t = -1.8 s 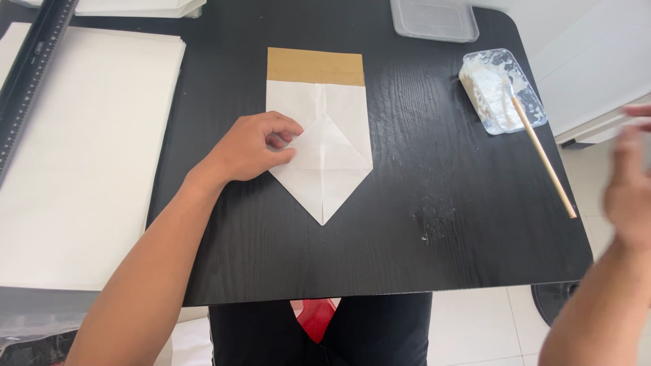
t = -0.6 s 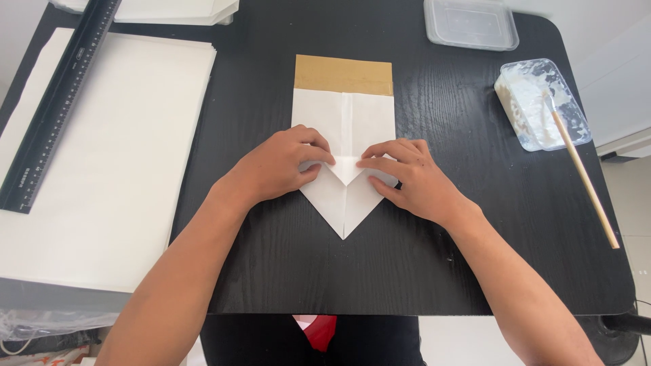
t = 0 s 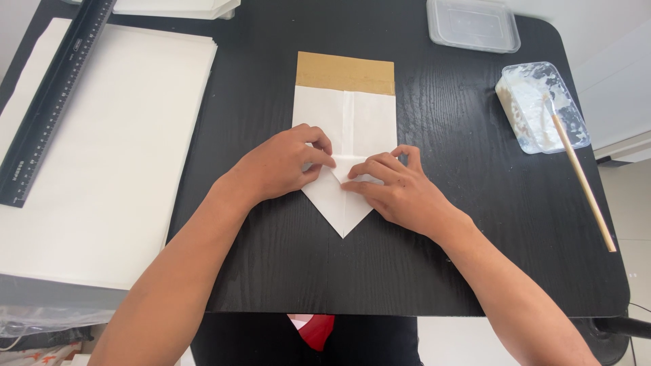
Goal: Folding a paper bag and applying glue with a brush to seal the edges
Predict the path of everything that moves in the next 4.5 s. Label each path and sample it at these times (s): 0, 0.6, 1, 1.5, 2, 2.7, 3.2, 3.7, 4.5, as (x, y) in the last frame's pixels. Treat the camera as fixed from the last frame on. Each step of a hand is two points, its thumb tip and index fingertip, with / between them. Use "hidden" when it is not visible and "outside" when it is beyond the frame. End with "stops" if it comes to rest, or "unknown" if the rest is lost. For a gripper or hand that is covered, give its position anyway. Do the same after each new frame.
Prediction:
left hand: (318, 168)/(333, 168) (314, 164)/(316, 166) (319, 175)/(324, 179) (328, 182)/(327, 188) (329, 187)/(332, 193) (327, 184)/(329, 190) (304, 214)/(307, 207) (310, 231)/(315, 204) (313, 234)/(319, 211)
right hand: (368, 188)/(350, 189) (369, 194)/(352, 193) (370, 194)/(351, 192) (393, 173)/(373, 170) (381, 187)/(360, 187) (393, 176)/(370, 172) (388, 217)/(374, 209) (396, 232)/(377, 214) (385, 248)/(361, 229)

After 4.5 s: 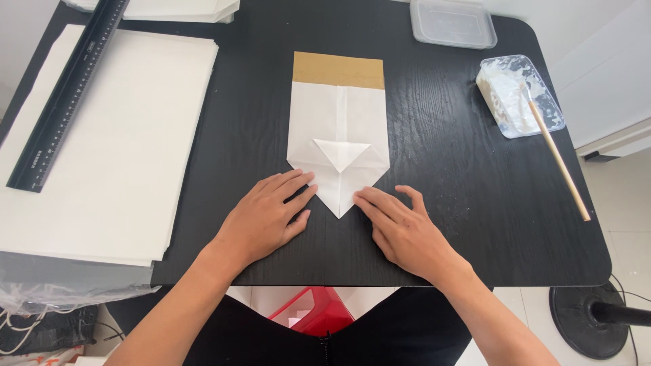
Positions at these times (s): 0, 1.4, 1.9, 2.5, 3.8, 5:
white paper bag with brown taped band: (339, 125) (341, 145) (345, 192) (345, 196) stops
left hand: (311, 211)/(315, 191) (330, 260)/(342, 232) (337, 287)/(337, 269) (335, 286)/(337, 285) (339, 277)/(336, 277) (342, 277)/(339, 276)
right hand: (377, 222)/(354, 206) (366, 255)/(355, 243) (363, 283)/(358, 286) (360, 293)/(351, 292) (383, 278)/(381, 274) (381, 274)/(379, 274)

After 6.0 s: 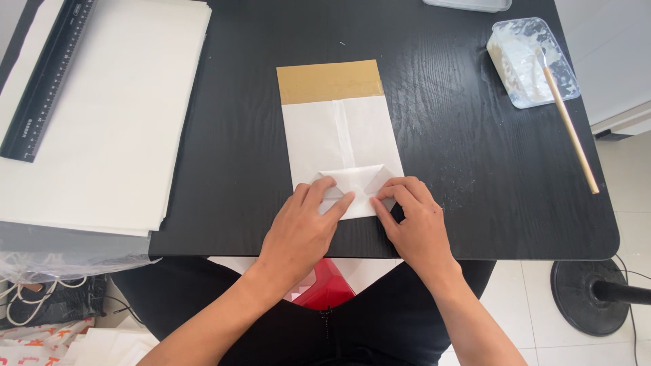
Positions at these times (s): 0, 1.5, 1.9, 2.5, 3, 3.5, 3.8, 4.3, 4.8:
white paper bag with brown taped band: (339, 142) (340, 128) (344, 118) (362, 85) stops
long wooden glue brush: (568, 121) (582, 128) outside (639, 48) (626, 41) (629, 47) (635, 48) (634, 64) (528, 160)
left hand: (334, 212)/(346, 197) (332, 205)/(328, 205) (331, 194)/(326, 195) (341, 157)/(336, 156) (340, 155)/(335, 157) (341, 156)/(335, 159) (341, 156)/(335, 160) (344, 159)/(338, 162) (345, 159)/(340, 163)
right hand: (377, 199)/(381, 201) (563, 148)/(594, 131) outside/(649, 73) outside/(627, 75) (615, 43)/(606, 45) (622, 43)/(610, 52) (620, 43)/(611, 53) outside/(645, 74) (525, 163)/(521, 163)

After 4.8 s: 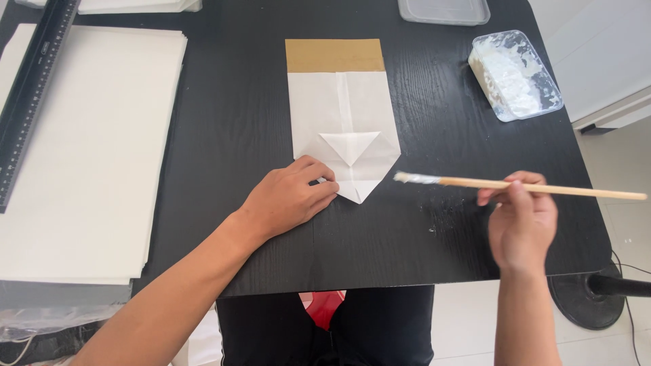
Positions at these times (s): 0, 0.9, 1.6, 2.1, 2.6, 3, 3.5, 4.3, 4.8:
long wooden glue brush: (517, 186) (497, 204) (492, 206) (499, 210) (503, 222) (505, 223) stops
right hand: (513, 183)/(510, 183) (490, 200)/(483, 199) (479, 199)/(472, 200) (483, 202)/(478, 204) (481, 213)/(478, 212) (482, 214)/(480, 212) (478, 218)/(475, 216) stops

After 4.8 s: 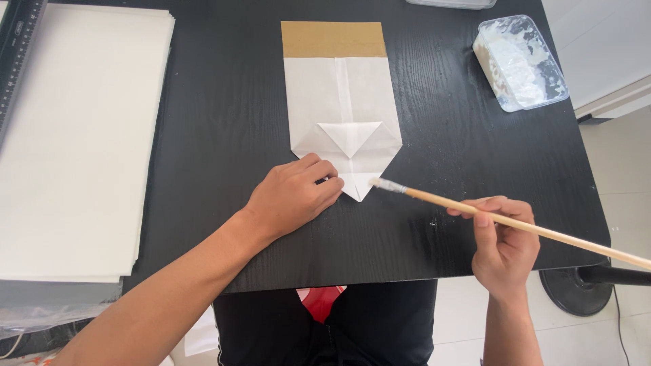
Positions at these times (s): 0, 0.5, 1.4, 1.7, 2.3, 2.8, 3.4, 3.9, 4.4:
long wooden glue brush: (512, 223) (513, 227) (513, 218) (513, 219) (514, 212) (509, 214) (500, 215) (511, 210) (506, 182)
left hand: (334, 177)/(322, 191) (334, 176)/(320, 192) (334, 177)/(320, 193) (335, 178)/(322, 192) (334, 178)/(321, 192) (336, 178)/(322, 192) (338, 188)/(328, 191) (334, 177)/(319, 192) (329, 179)/(321, 174)
right hand: (481, 213)/(482, 209) (477, 214)/(478, 212) (488, 210)/(487, 202) (480, 208)/(478, 202) (488, 203)/(483, 199) (484, 209)/(478, 204) (477, 206)/(469, 207) (484, 202)/(478, 200) (489, 176)/(482, 176)

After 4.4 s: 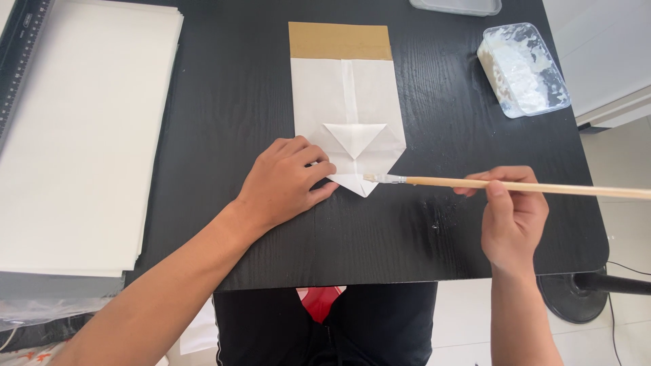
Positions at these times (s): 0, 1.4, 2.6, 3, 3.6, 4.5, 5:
long wooden glue brush: (511, 186) (486, 113) (448, 113) (454, 119) (467, 118) (449, 107) (466, 111)
left hand: (334, 179)/(327, 174) (323, 173)/(318, 148) (319, 171)/(330, 116) (321, 171)/(332, 120) (324, 172)/(335, 126) stops
right hand: (494, 180)/(486, 180) (462, 118)/(448, 118) (402, 128)/(395, 126) (407, 133)/(395, 132) (424, 130)/(411, 131) (408, 121)/(397, 126) (417, 126)/(407, 133)

